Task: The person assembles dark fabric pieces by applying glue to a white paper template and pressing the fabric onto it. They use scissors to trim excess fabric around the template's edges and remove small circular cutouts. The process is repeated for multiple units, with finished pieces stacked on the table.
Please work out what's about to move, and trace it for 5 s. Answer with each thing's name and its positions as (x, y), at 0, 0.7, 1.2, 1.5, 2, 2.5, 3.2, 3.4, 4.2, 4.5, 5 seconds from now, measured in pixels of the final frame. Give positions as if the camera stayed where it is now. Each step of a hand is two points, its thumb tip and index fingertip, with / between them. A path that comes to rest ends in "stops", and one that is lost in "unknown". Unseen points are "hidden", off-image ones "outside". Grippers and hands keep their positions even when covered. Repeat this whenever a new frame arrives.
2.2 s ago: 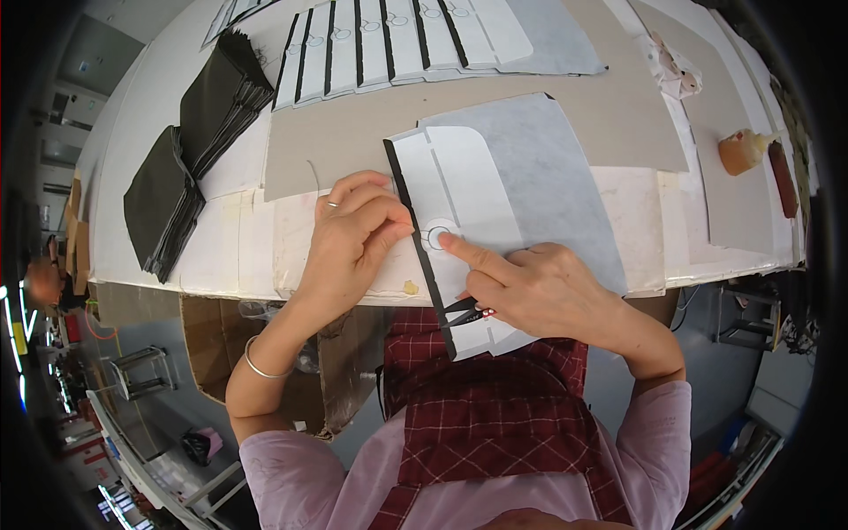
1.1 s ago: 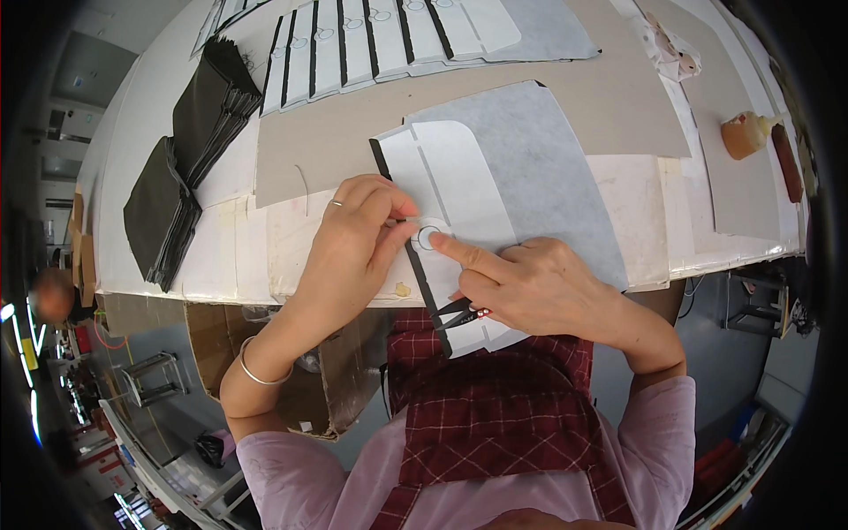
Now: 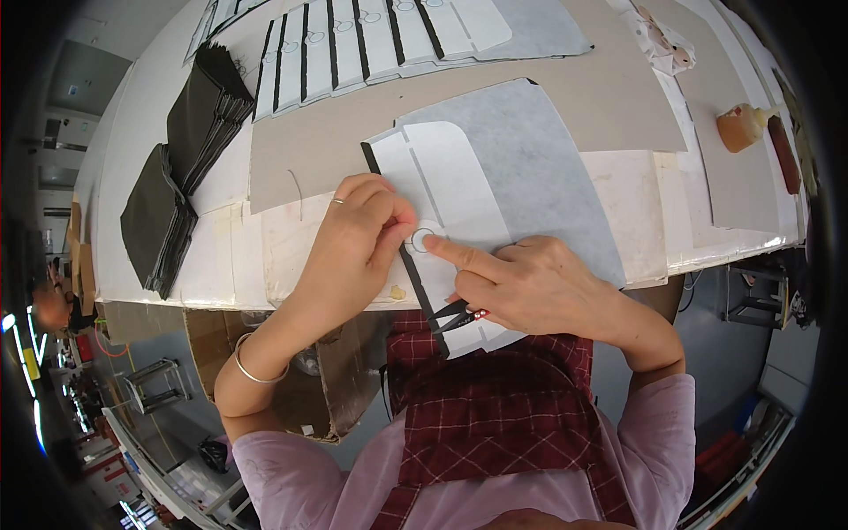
fabric panel with white template: (485, 212) (484, 212) (485, 212) (484, 217) (481, 227) (481, 227) (488, 215) (587, 225) (526, 3) stops
red-handled thread snips: (466, 314) (470, 313) (472, 312) (482, 308) (440, 198) (435, 198) (602, 223) (658, 200) (607, 4) (599, 4) (632, 41)
left hand: (403, 230)/(400, 221) (400, 222)/(387, 211) (343, 244)/(335, 240) (388, 244)/(382, 225) (392, 225)/(388, 215) (394, 220)/(388, 211) (452, 326)/(460, 328) (588, 289)/(563, 284) (473, 29)/(456, 54) (491, 52)/(463, 60) (628, 488)/(704, 523)
right hand: (471, 294)/(495, 290) (470, 292)/(496, 289) (475, 294)/(492, 289) (480, 298)/(495, 285) (437, 222)/(481, 198) (427, 217)/(475, 198) (566, 242)/(602, 207) (624, 207)/(624, 189) (572, 10)/(600, 9) (571, 11)/(595, 13) (601, 47)/(619, 54)

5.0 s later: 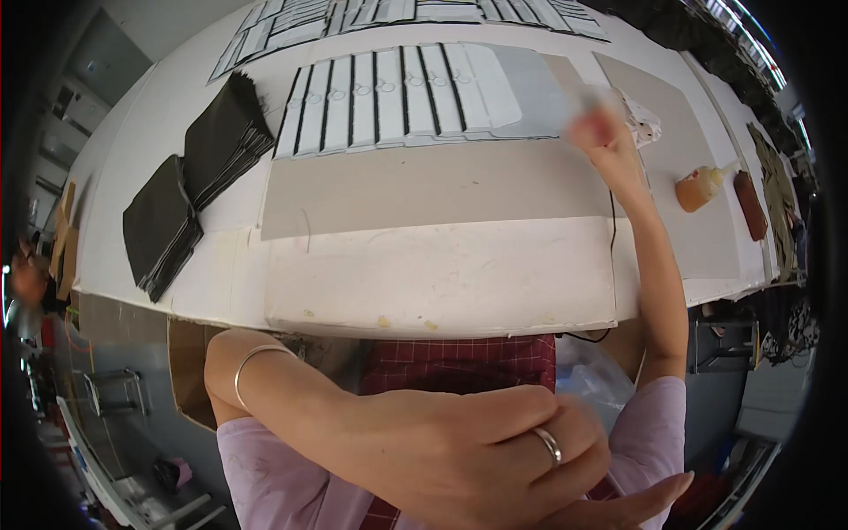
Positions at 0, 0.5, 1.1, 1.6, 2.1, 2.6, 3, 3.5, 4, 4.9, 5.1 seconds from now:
red-handled thread snips: (595, 122) (602, 247) (599, 249) (601, 248) (597, 252) (596, 253) (593, 255) (602, 263) (612, 251) (587, 298) (574, 310)
stack of dark fabric pieces: (159, 223) (159, 223) (159, 223) (162, 222) (161, 221) (160, 216) (143, 196) (114, 164) (407, 282) (445, 295) (445, 295)
left hand: (580, 454)/(665, 477) (368, 433)/(399, 480) (131, 251)/(126, 257) (140, 251)/(150, 281) (138, 253)/(150, 282) (142, 246)/(147, 251) (113, 209)/(114, 215) (53, 149)/(48, 136) (456, 205)/(476, 175) (509, 276)/(510, 265) (520, 291)/(516, 283)
right hand: (567, 128)/(583, 133) (585, 252)/(589, 261) (585, 254)/(589, 262) (587, 255)/(591, 262) (584, 256)/(588, 262) (584, 257)/(589, 265) (580, 260)/(588, 268) (583, 265)/(589, 269) (592, 255)/(592, 259) (569, 308)/(583, 297) (563, 323)/(580, 310)

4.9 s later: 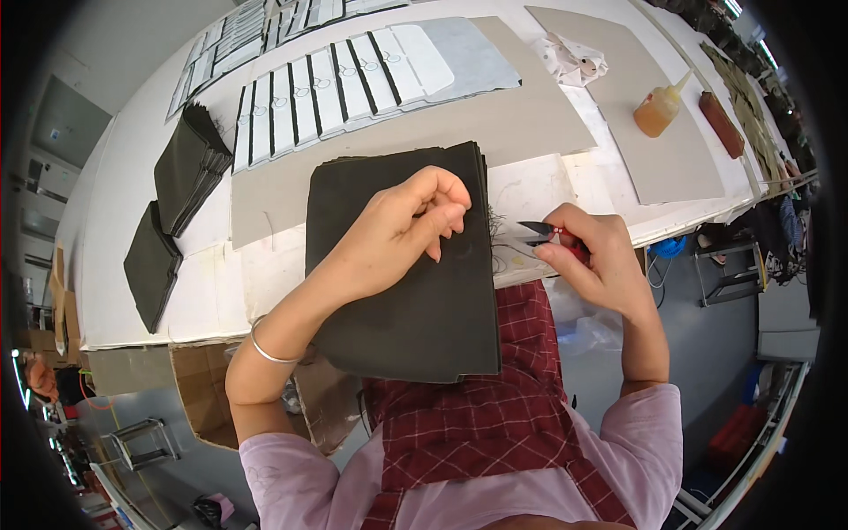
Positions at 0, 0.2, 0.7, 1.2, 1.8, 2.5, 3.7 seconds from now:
red-handled thread snips: (554, 236) (541, 250) (513, 241) (535, 236) (498, 363) (479, 361) (446, 319)
left hand: (464, 228)/(463, 217) (478, 241)/(473, 234) (476, 228)/(468, 231) (391, 223)/(392, 231) (388, 303)/(378, 318) (470, 272)/(429, 293) (387, 188)/(357, 216)
right hand: (536, 250)/(550, 236) (531, 265)/(549, 250) (498, 253)/(524, 245) (525, 256)/(518, 249) (465, 372)/(496, 282) (461, 355)/(479, 295) (422, 333)/(442, 267)

